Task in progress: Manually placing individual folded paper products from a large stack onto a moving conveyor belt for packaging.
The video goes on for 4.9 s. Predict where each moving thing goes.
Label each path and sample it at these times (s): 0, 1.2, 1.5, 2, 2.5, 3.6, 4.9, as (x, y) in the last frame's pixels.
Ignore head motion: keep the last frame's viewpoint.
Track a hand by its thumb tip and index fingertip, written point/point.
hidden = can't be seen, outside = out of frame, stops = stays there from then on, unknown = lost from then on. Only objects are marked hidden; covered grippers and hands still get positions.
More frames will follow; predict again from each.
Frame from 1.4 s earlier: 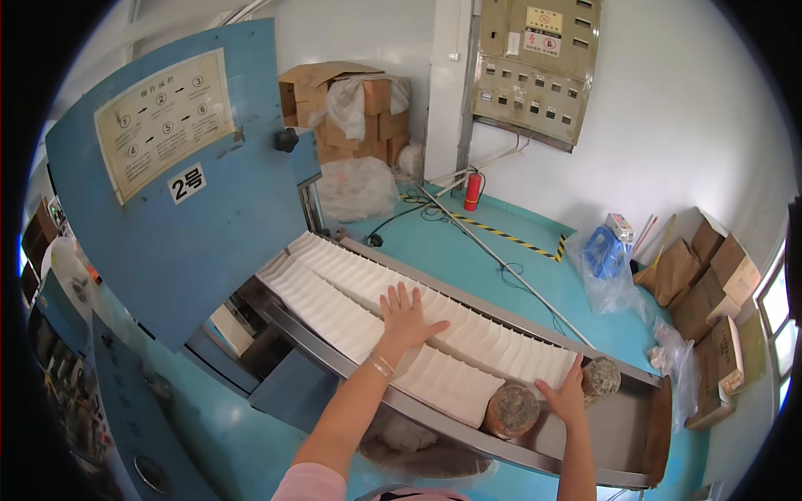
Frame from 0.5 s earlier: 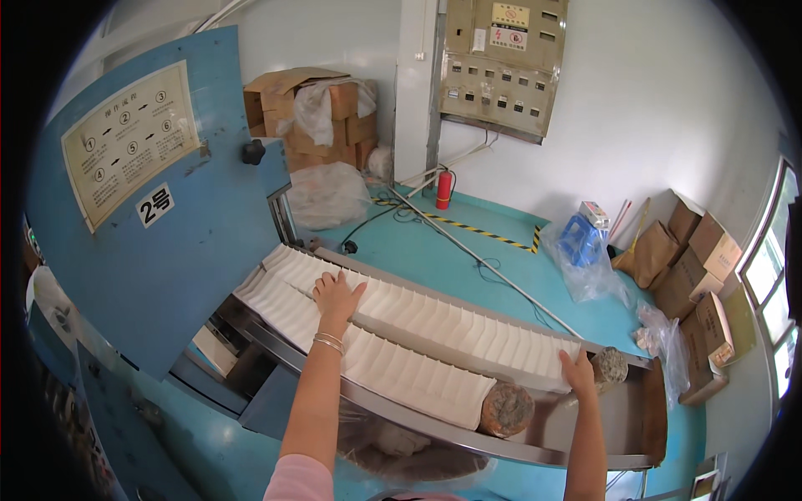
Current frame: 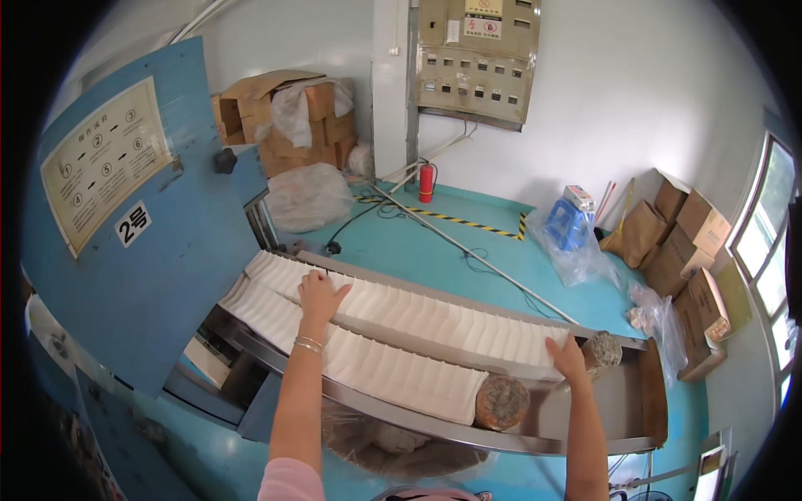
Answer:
long row of folded white napkins: (439, 322) (461, 314) (462, 315) (511, 302) (723, 390) hidden hidden
left hand: (348, 284)/(329, 286) (395, 291)/(373, 262) (394, 296)/(372, 267) (418, 273)/(396, 242) (680, 323)/(682, 285) (714, 489)/(721, 474) (732, 468)/(741, 451)
right hand: (551, 341)/(566, 330) (532, 331)/(560, 314) (540, 332)/(569, 315) (593, 321)/(626, 303) unknown

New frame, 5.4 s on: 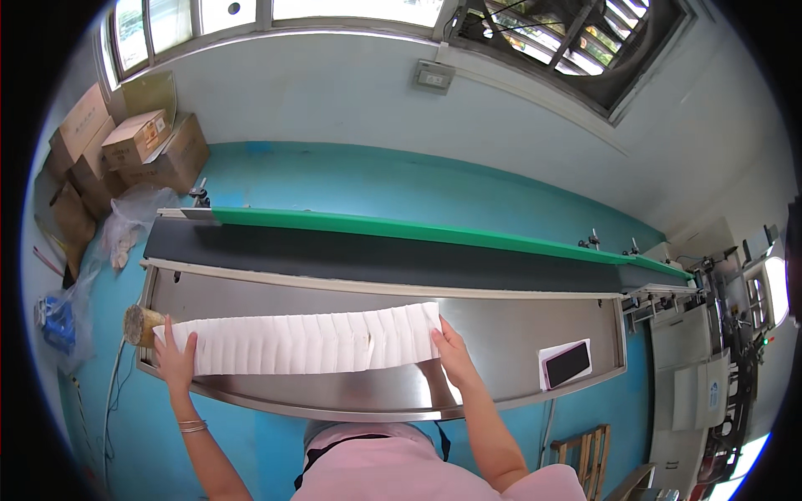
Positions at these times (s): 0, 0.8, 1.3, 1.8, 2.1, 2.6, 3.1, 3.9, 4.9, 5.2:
long row of folded white napkins: (301, 343) (293, 350) (294, 349) (297, 348) (300, 351) (296, 352) (303, 349) (300, 356) (303, 362) (305, 365)
small white napkin bundle: hidden hidden (415, 320) (590, 366) stops
small white napkin bundle: hidden hidden hidden hidden (414, 324) (539, 387) stops
left hand: (195, 337)/(170, 317) (199, 342)/(172, 323) (202, 346)/(175, 328) (211, 345)/(182, 327) (213, 350)/(184, 332) (217, 350)/(188, 332) unknown
right hand: (436, 331)/(436, 314) (416, 342)/(421, 325) (446, 319)/(459, 296) (425, 335)/(419, 328) (452, 318)/(463, 297) (417, 337)/(410, 329) (425, 341)/(423, 319) (415, 338)/(411, 327) (416, 340)/(412, 323) (448, 309)/(447, 302)

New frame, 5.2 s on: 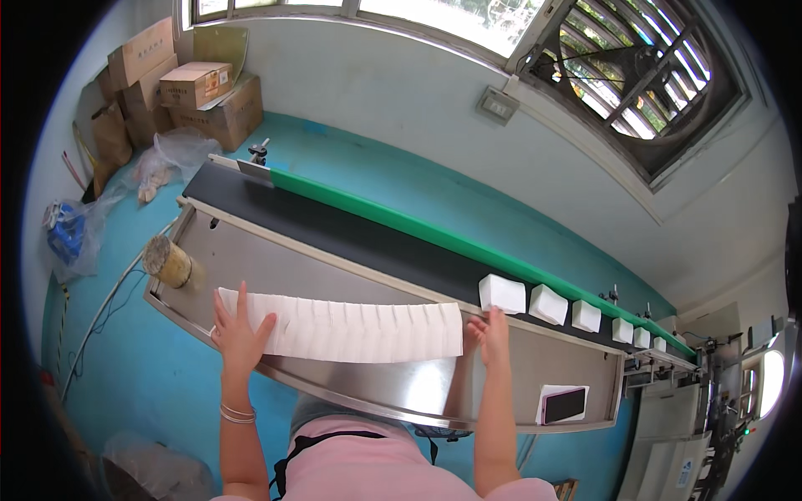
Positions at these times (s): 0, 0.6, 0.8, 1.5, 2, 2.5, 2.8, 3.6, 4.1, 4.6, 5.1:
long row of folded white napkins: (343, 331) (343, 331) (345, 331) (348, 335) (348, 333) (352, 333) (353, 334) (357, 338) (358, 338) (361, 340) (379, 334)
small white napkin bundle: (503, 294) (539, 306) (539, 306) (539, 306) (539, 306) (539, 306) (539, 306) (539, 306) (539, 306) hidden hidden
small white napkin bundle: hidden (482, 308) (557, 319) (557, 319) (557, 319) (557, 319) (557, 319) (557, 319) (557, 319) hidden hidden
small white napkin bundle: hidden hidden hidden hidden (464, 308) (558, 320) stops
small white napkin bundle: hidden hidden hidden hidden hidden hidden (480, 299) (526, 299) stops
small white napkin bundle: hidden hidden hidden hidden hidden hidden hidden (482, 290) (680, 296) stops
left hand: (273, 319)/(243, 285) (283, 324)/(252, 290) (289, 332)/(259, 296) (300, 344)/(270, 306) (303, 347)/(276, 305) unknown
right hand: (491, 311)/(490, 306) (491, 311)/(495, 302) (451, 328)/(445, 324) (454, 325)/(455, 318) (479, 314)/(486, 302) (440, 336)/(440, 318) (484, 306)/(486, 299) (481, 306)/(488, 296) (441, 335)/(443, 310) (431, 335)/(430, 324) (480, 301)/(480, 294)

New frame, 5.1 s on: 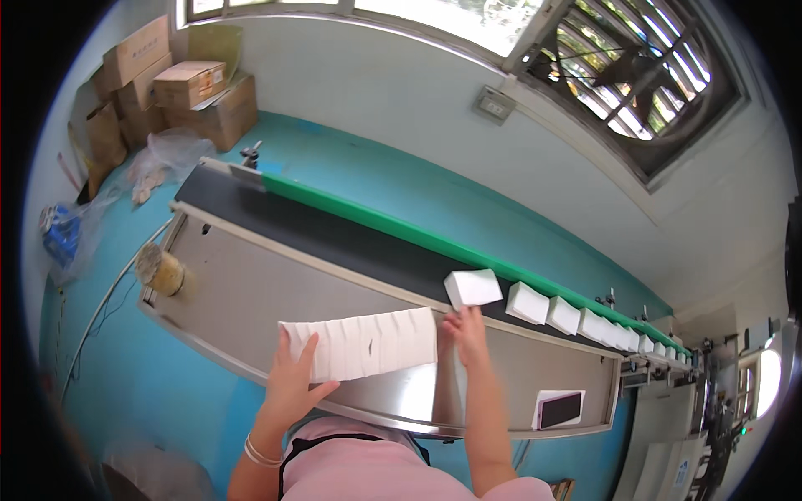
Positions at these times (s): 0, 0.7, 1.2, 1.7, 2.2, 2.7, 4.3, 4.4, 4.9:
long row of folded white napkins: (361, 346) (391, 327) (391, 323) (378, 322) (347, 332) (337, 336) (330, 305) (332, 306) (347, 288)
small white napkin bundle: (472, 288) (623, 302) (623, 302) (623, 302) (623, 302) (623, 302) hidden hidden hidden
small white napkin bundle: hidden hidden hidden hidden hidden (434, 291) (574, 280) stops
small white napkin bundle: hidden hidden hidden hidden hidden hidden hidden (430, 258) (578, 254)
left hand: (337, 387)/(315, 338) (352, 365)/(343, 315) (354, 367)/(342, 316) (360, 371)/(340, 316) (334, 376)/(316, 326) (325, 382)/(306, 333) (327, 349)/(349, 304) (329, 350)/(350, 304) (353, 331)/(353, 286)
right hand: (465, 307)/(465, 299) (438, 323)/(441, 299) (442, 289)/(435, 289) (429, 316)/(429, 292) (391, 324)/(390, 308) (437, 296)/(447, 283) (350, 303)/(359, 275) (384, 275)/(403, 259) (346, 293)/(352, 282)

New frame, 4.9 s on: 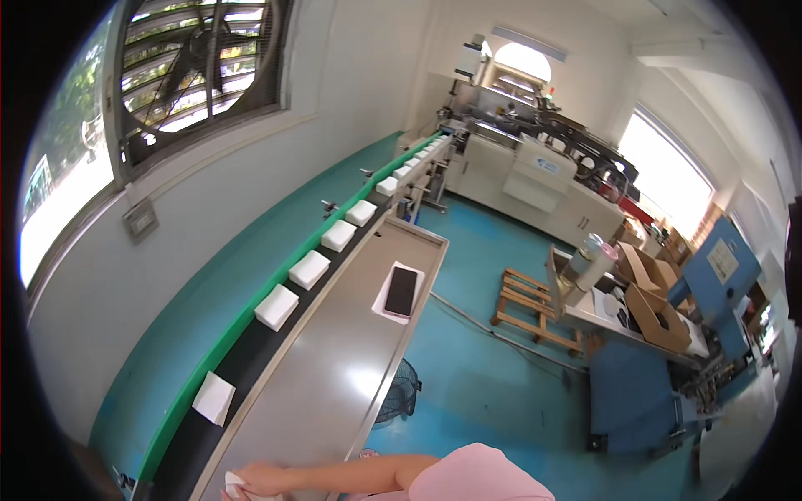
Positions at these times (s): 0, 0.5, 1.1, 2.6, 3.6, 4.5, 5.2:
long row of folded white napkins: (244, 488) (249, 496) outside outside hidden hidden hidden
left hand: (279, 497)/(241, 488) (296, 500)/(251, 481) outside outside outside outside outside
right hand: (249, 488)/(242, 479) (258, 484)/(249, 479) (257, 494)/(239, 484) outside (245, 492)/(237, 479) unknown

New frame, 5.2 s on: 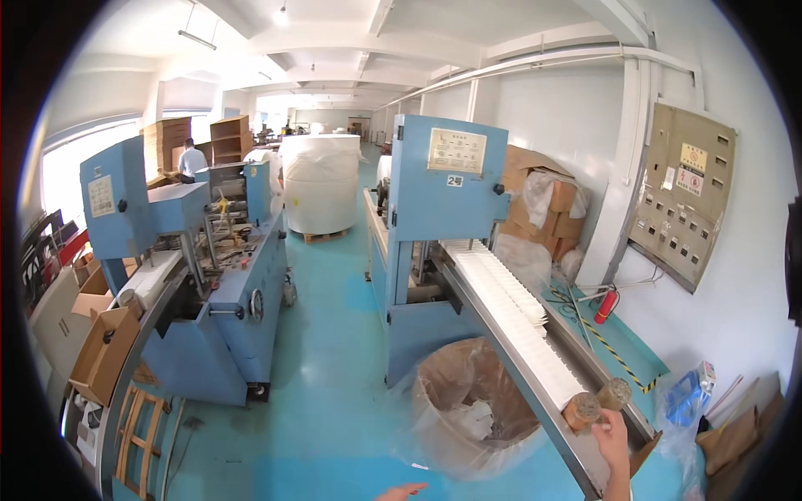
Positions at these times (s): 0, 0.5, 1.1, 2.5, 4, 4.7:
second row of folded white napkins: (533, 351) (533, 351) (533, 351) (533, 351) (533, 351) (540, 326)
gray-topped cylindrical weight: (613, 396) (617, 396) (618, 378) (546, 294) stops
left hand: outside/(432, 487) (513, 375)/(509, 356) (555, 330)/(573, 312) (479, 278)/(481, 268) (481, 280)/(486, 274) (523, 297)/(515, 276)
right hand: (598, 431)/(606, 414) (617, 387)/(633, 375) (616, 377)/(631, 365) (574, 393)/(581, 397) (569, 380)/(579, 384) (570, 353)/(596, 368)

